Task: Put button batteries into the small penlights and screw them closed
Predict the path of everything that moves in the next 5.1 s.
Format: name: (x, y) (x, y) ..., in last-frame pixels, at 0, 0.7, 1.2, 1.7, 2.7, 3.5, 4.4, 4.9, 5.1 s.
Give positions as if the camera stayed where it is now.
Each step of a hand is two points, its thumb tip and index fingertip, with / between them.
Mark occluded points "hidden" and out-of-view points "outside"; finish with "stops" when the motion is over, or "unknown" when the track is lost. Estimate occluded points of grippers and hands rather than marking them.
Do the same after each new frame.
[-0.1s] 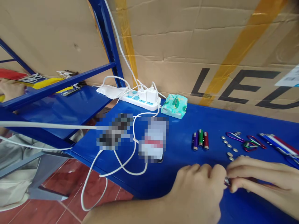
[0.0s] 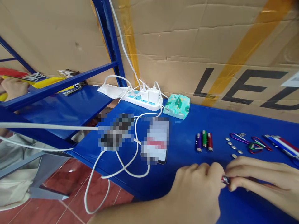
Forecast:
red penlight body: (224, 180) (202, 174) (198, 166) (202, 172) (215, 176) (207, 173) (198, 169) (231, 154) (243, 147)
silver penlight end cap: (228, 181) (207, 173) (206, 166) (211, 166) (210, 164) (218, 169) (212, 172) (245, 152) (255, 144)
left hand: (215, 182)/(218, 182) (205, 181)/(206, 176) (198, 170)/(201, 166) (210, 175)/(207, 165) (223, 182)/(217, 174) (213, 176)/(211, 168) (199, 169)/(203, 163) (236, 160)/(240, 165) (249, 151)/(251, 156)
right hand: (232, 180)/(233, 187) (206, 168)/(211, 175) (205, 162)/(206, 164) (213, 161)/(211, 164) (214, 160)/(209, 163) (225, 167)/(223, 171) (217, 169)/(216, 173) (252, 153)/(246, 151) (261, 145)/(254, 143)

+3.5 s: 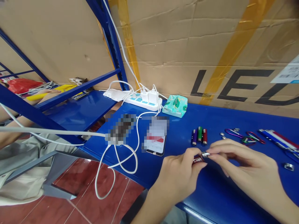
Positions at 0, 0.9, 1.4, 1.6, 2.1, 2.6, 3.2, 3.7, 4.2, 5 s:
red penlight body: (197, 159) (191, 157) (217, 142) (228, 137) (221, 139) (221, 144) (222, 150) (221, 146) (220, 143) (224, 144)
silver penlight end cap: (206, 155) (200, 157) (226, 139) (237, 133) (232, 139) (232, 144) (230, 149) (230, 145) (229, 144) (237, 146)
left hand: (202, 161)/(201, 156) (192, 157)/(195, 152) (220, 146)/(225, 151) (233, 140)/(235, 144) (225, 141)/(226, 140) (224, 145)/(230, 144) (221, 149)/(228, 151) (220, 147)/(228, 146) (222, 145)/(227, 144) (226, 144)/(231, 147)
right hand: (211, 153)/(210, 156) (204, 155)/(204, 158) (230, 138)/(229, 138) (241, 132)/(238, 132) (236, 137)/(233, 138) (232, 142)/(232, 145) (226, 150)/(231, 153) (227, 148)/(234, 153) (229, 146)/(233, 149) (239, 149)/(235, 143)

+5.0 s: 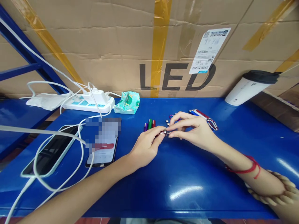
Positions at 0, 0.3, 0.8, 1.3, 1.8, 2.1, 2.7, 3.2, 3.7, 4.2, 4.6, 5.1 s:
red penlight body: (163, 133) (164, 136) (165, 138) (165, 138) (165, 137) (165, 138) (164, 139) (162, 137) (159, 135) (158, 133) (158, 131) (162, 134)
left hand: (163, 133)/(168, 133) (165, 136)/(170, 138) (166, 139)/(172, 140) (166, 140)/(170, 139) (165, 139)/(170, 140) (166, 140)/(170, 141) (165, 141)/(169, 139) (163, 138)/(168, 135) (163, 135)/(166, 132) (161, 133)/(165, 129) (162, 131)/(166, 130) (164, 133)/(169, 132)
right hand: (169, 135)/(166, 131) (169, 137)/(169, 135) (167, 138)/(171, 135) (168, 138)/(171, 136) (167, 139)/(171, 136) (167, 140)/(170, 137) (169, 142)/(171, 140) (167, 138)/(170, 137) (166, 134)/(169, 134) (165, 131)/(167, 130) (167, 129)/(166, 129) (166, 132)/(170, 132)

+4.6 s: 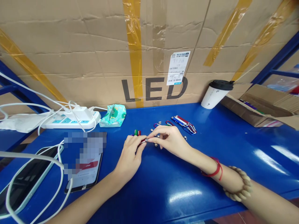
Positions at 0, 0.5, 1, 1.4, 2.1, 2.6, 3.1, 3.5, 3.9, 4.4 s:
red penlight body: (142, 142) (145, 144) (148, 150) (146, 149) (145, 144) (147, 148) (145, 151) (147, 151) (146, 149) (146, 148)
silver penlight end cap: (146, 140) (150, 143) (151, 149) (150, 148) (148, 143) (149, 148) (150, 150) (149, 150) (149, 149) (149, 148)
left hand: (145, 142)/(149, 140) (147, 144)/(152, 142) (148, 150)/(154, 150) (148, 149)/(154, 149) (148, 143)/(152, 145) (148, 148)/(152, 152) (147, 151)/(150, 147) (146, 152)/(151, 146) (145, 151)/(151, 144) (145, 150)/(151, 143)
right hand: (147, 140)/(148, 140) (147, 143)/(153, 142) (148, 150)/(154, 146) (148, 151)/(155, 148) (151, 143)/(148, 142) (155, 143)/(152, 148) (152, 149)/(152, 150) (151, 149)/(150, 151) stops

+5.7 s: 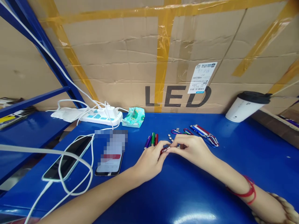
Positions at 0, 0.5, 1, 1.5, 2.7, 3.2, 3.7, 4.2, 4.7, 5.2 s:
red penlight body: (163, 151) (163, 149) (159, 148) (163, 146) (169, 141) (167, 139) (166, 141) (164, 141) (176, 158) (177, 159)
silver penlight end cap: (167, 149) hidden hidden hidden hidden hidden hidden (170, 136) hidden hidden
left hand: (167, 151)/(170, 146) (167, 150)/(170, 146) (167, 148)/(169, 143) (168, 146)/(167, 141) (172, 142)/(172, 144) (171, 139)/(173, 140) (172, 141)/(174, 141) (171, 138)/(171, 141) (182, 160)/(177, 162) (181, 161)/(176, 165)
right hand: (167, 148)/(172, 150) (168, 147)/(170, 148) (167, 145)/(169, 145) (170, 143)/(169, 144) (170, 142)/(179, 148) (171, 136)/(177, 143) (171, 138)/(175, 145) (198, 118)/(196, 139) (187, 131)/(201, 149) (187, 132)/(192, 146)

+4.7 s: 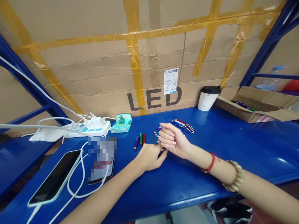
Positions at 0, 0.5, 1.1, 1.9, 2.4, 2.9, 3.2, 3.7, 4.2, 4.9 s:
red penlight body: (162, 150) (163, 151) (162, 150) (152, 136) (153, 136) (152, 135) (153, 134) (153, 134) (157, 138) (157, 140)
silver penlight end cap: hidden hidden hidden hidden (153, 133) (153, 134) (155, 132) (155, 132) (160, 138) (159, 137)
left hand: (166, 150)/(164, 154) (166, 151)/(163, 156) (166, 150)/(163, 154) (153, 136)/(156, 137) (154, 136)/(157, 138) (154, 135)/(156, 138) (154, 135)/(156, 135) (155, 134)/(157, 135) (159, 140)/(162, 138) (158, 141)/(160, 139)
right hand: (161, 123)/(174, 135) (160, 124)/(167, 134) (159, 127)/(163, 132) (154, 134)/(154, 134) (151, 132)/(154, 132) (151, 133)/(152, 133) (153, 131)/(155, 131) (154, 132)/(156, 132) (160, 140)/(162, 139) (156, 141)/(161, 142)

